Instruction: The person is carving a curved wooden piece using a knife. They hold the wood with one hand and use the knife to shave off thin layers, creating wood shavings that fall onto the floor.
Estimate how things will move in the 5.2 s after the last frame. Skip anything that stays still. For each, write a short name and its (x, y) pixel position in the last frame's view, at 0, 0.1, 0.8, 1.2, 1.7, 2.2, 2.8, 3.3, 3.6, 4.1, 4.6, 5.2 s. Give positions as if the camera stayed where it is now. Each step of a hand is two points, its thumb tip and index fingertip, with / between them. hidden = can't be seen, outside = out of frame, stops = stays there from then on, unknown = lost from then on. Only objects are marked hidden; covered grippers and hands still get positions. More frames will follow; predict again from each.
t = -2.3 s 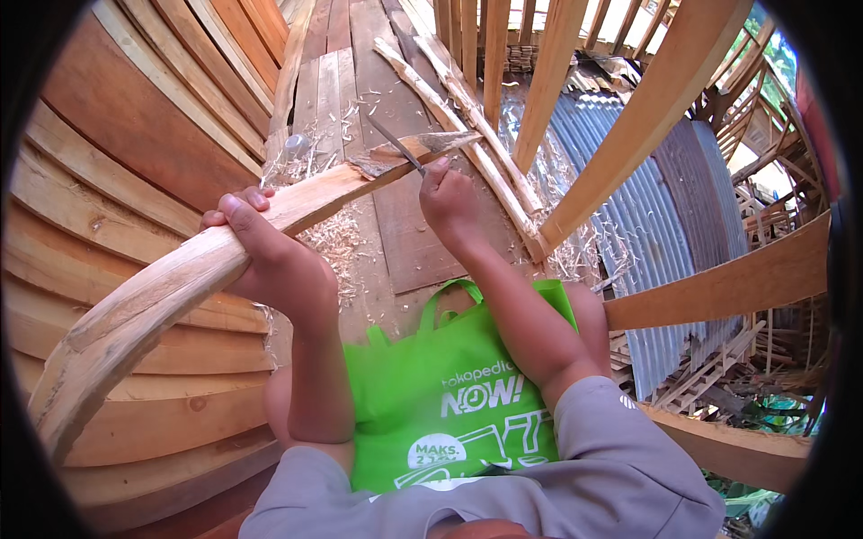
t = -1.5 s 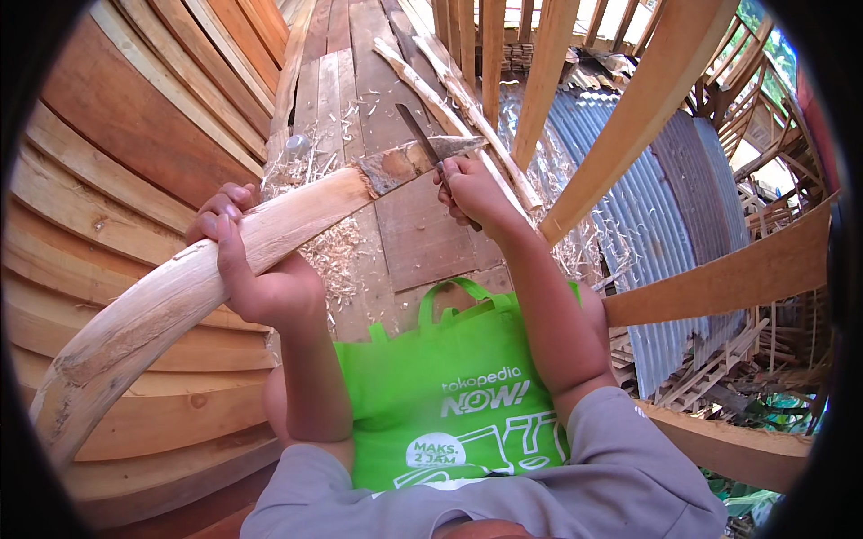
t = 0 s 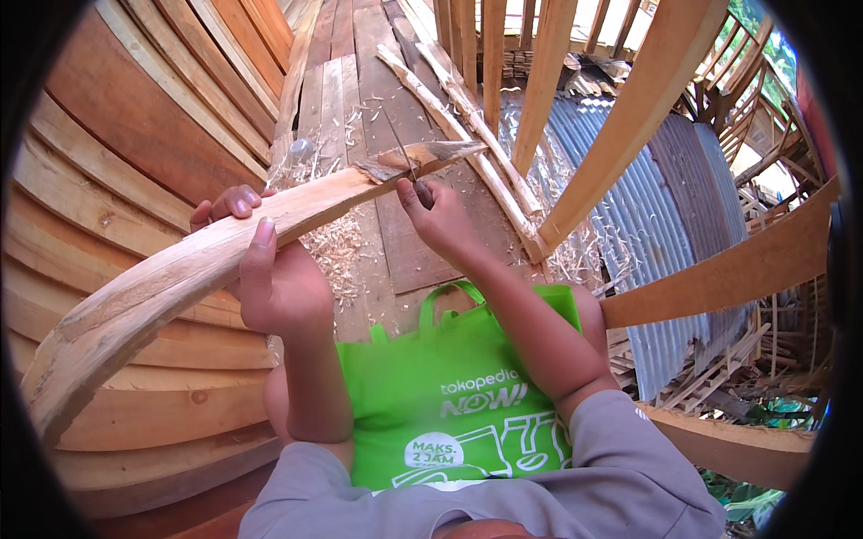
curved wooden piece: (243, 243) (235, 232) (248, 252) (252, 255) (252, 257) (254, 258) (243, 272) (245, 270) (247, 269) (250, 265) (248, 263) (245, 270)
knife: (409, 163) (416, 145) (401, 195) (379, 183) (374, 176) (381, 172) (357, 191) (371, 183) (402, 165) (419, 168) (424, 166) (386, 178)
left hand: (241, 225)/(210, 197) (256, 219)/(213, 197) (246, 227)/(233, 239) (258, 236)/(236, 239) (259, 240)/(237, 239) (264, 242)/(238, 239) (259, 249)/(231, 246) (262, 245)/(236, 243) (269, 242)/(240, 239) (274, 240)/(245, 233) (272, 237)/(241, 236) (269, 243)/(238, 242)
right hand: (399, 184)/(406, 202) (401, 165)/(391, 195) (411, 173)/(410, 210) (414, 178)/(416, 210) (412, 175)/(415, 209) (419, 171)/(424, 205) (400, 187)/(410, 222) (421, 176)/(425, 211) (435, 166)/(438, 200) (441, 167)/(441, 198) (436, 165)/(442, 196) (423, 171)/(429, 201)

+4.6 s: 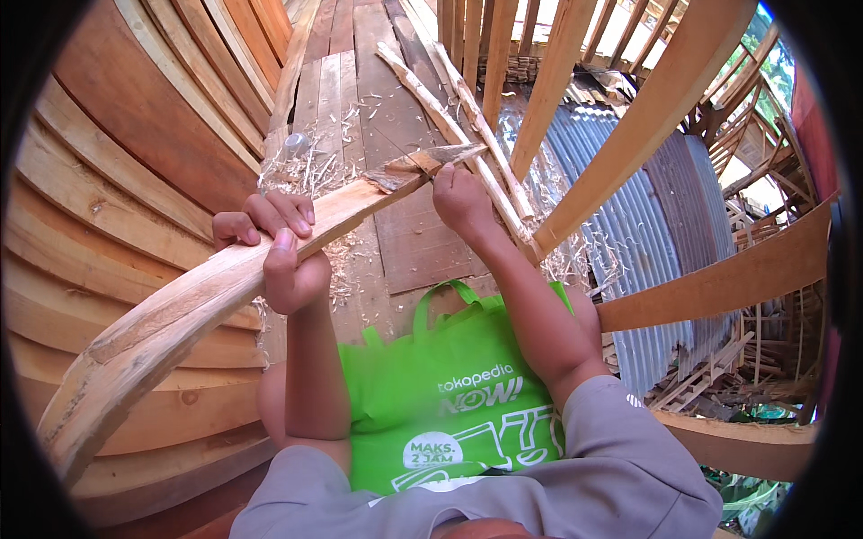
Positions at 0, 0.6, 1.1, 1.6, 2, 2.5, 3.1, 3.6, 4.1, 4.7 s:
knife: (429, 170) (390, 180) (383, 199) (430, 169) (420, 171) (417, 169) (419, 166) (421, 177) (411, 166) (407, 166)
left hand: (283, 235)/(250, 232) (281, 241)/(246, 238) (287, 255)/(251, 245) (291, 247)/(258, 238) (287, 248)/(253, 241) stops
right hand: (442, 169)/(445, 201) (429, 174)/(431, 205) (435, 174)/(439, 203) (454, 174)/(453, 196) (436, 178)/(433, 208) (432, 171)/(440, 212) (431, 184)/(438, 212) (436, 203)/(438, 235) (421, 183)/(434, 220) (422, 183)/(437, 220)

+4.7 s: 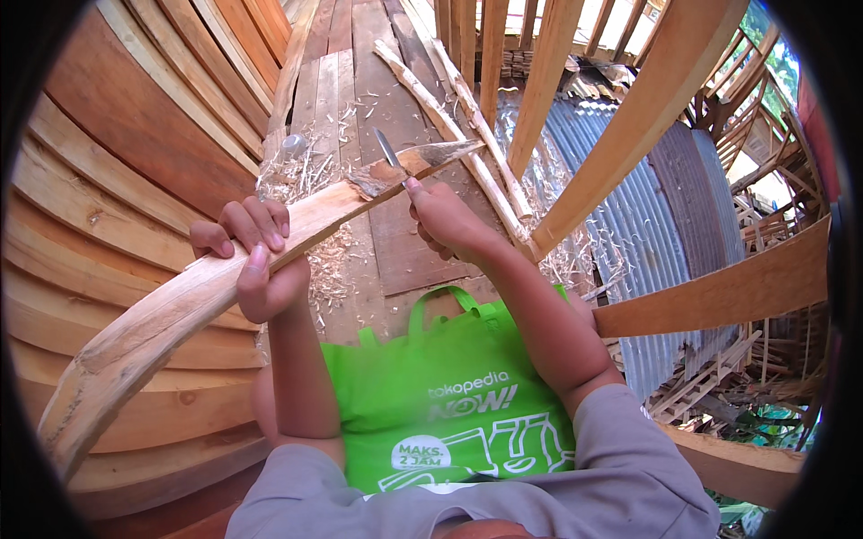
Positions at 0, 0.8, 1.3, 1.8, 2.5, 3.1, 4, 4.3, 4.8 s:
curved wooden piece: (243, 267) (242, 266) (242, 267) (240, 267) (237, 268) (236, 268) (229, 282) (229, 282) (232, 269)
knife: (395, 163) (388, 157) (386, 157) (396, 179) (389, 171) (428, 182) (492, 116) (549, 96) (470, 148)
broad wood chip with bark: hidden hidden hidden (371, 183) (398, 216) (401, 224) (454, 206) (531, 155) (447, 173)
left hand: (256, 252)/(225, 244) (257, 252)/(227, 244) (257, 251)/(228, 244) (254, 253)/(224, 245) (257, 250)/(225, 243) (259, 250)/(228, 242) (278, 250)/(241, 241) (282, 250)/(241, 238) (262, 247)/(229, 234)
right hand: (411, 180)/(426, 218) (405, 179)/(421, 216) (404, 180)/(423, 209) (388, 192)/(413, 227) (383, 192)/(388, 223) (412, 215)/(421, 224) (473, 200)/(451, 189) (550, 158)/(527, 162) (454, 163)/(461, 169)

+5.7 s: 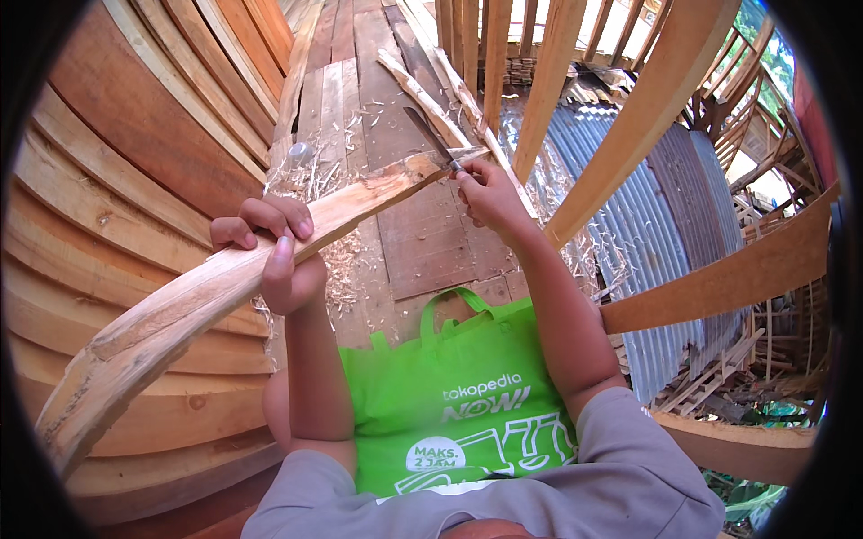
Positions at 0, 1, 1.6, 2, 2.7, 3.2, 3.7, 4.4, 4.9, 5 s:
curved wooden piece: (256, 263) (251, 269) (248, 277) (251, 276) (253, 273) (250, 280) (252, 276) (257, 275) (253, 278) (249, 280)
knife: (442, 151) (417, 170) (367, 195) (401, 174) (385, 186) (356, 202) (359, 205) (401, 181) (385, 194) (391, 181)
right hand: (455, 178)/(451, 178) (451, 176)/(449, 200) (411, 188)/(422, 220) (436, 177)/(437, 206) (424, 181)/(428, 211) (398, 195)/(414, 228) (402, 199)/(413, 232) (438, 176)/(442, 208) (422, 187)/(432, 218) (432, 179)/(440, 212)

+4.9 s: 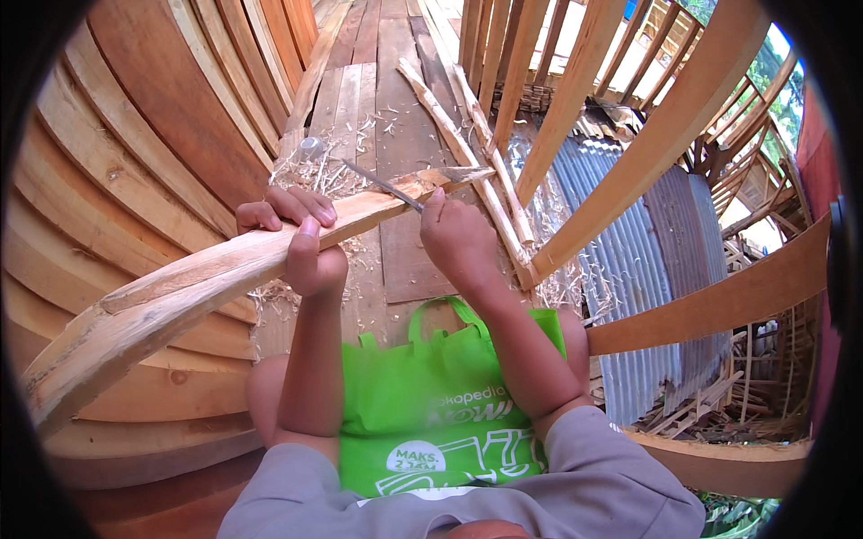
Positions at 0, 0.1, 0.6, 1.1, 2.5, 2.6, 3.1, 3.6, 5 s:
knife: (398, 194) (404, 183) (398, 183) (385, 189) (419, 180) (420, 183) (449, 169) (429, 181) (428, 184)
right hand: (436, 193)/(439, 224) (444, 187)/(446, 220) (435, 188)/(438, 221) (429, 194)/(430, 226) (448, 188)/(446, 218) (448, 187)/(448, 218) (484, 177)/(486, 197) (458, 188)/(458, 212) (458, 187)/(457, 212)

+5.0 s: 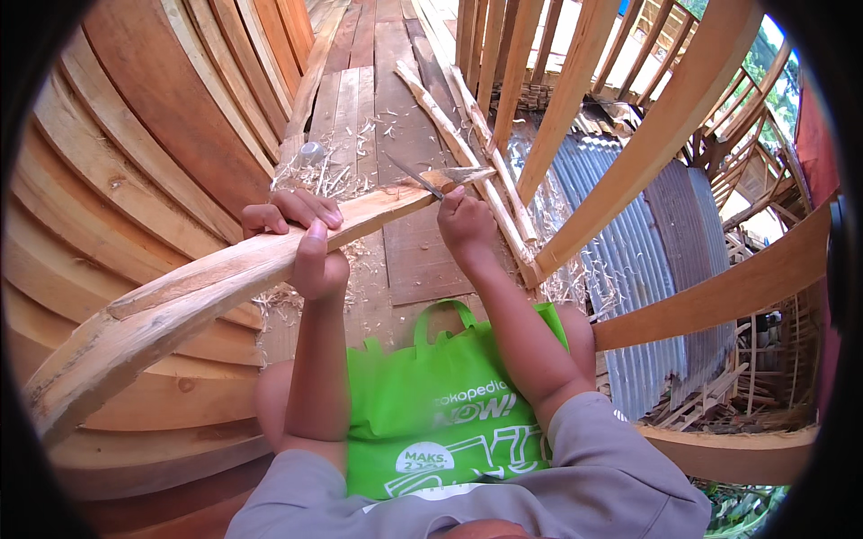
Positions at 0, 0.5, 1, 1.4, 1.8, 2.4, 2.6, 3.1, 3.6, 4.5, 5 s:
curved wooden piece: (272, 256) (268, 249) (271, 252) (275, 251) (277, 252) (274, 252) (276, 248) (259, 237) (275, 237) stops
knife: (427, 185) (493, 150) (448, 172) (439, 166) (431, 166) (449, 152) (444, 162) (456, 181) (411, 166) (463, 181) (447, 171)
left hand: (315, 223)/(278, 220) (326, 221)/(286, 215) (316, 225)/(281, 217) (312, 228)/(281, 215) (311, 228)/(278, 218) (312, 229)/(279, 219) (319, 228)/(282, 213) (317, 253)/(279, 197) (310, 258)/(286, 236) (311, 255)/(283, 233) (307, 262)/(281, 244)
right hand: (457, 187)/(457, 212) (495, 163)/(497, 187) (461, 184)/(453, 199) (439, 184)/(441, 215) (438, 178)/(452, 216) (457, 153)/(463, 190) (439, 174)/(443, 197) (464, 179)/(466, 212) (456, 176)/(456, 207) (481, 165)/(482, 191) (470, 169)/(475, 197)

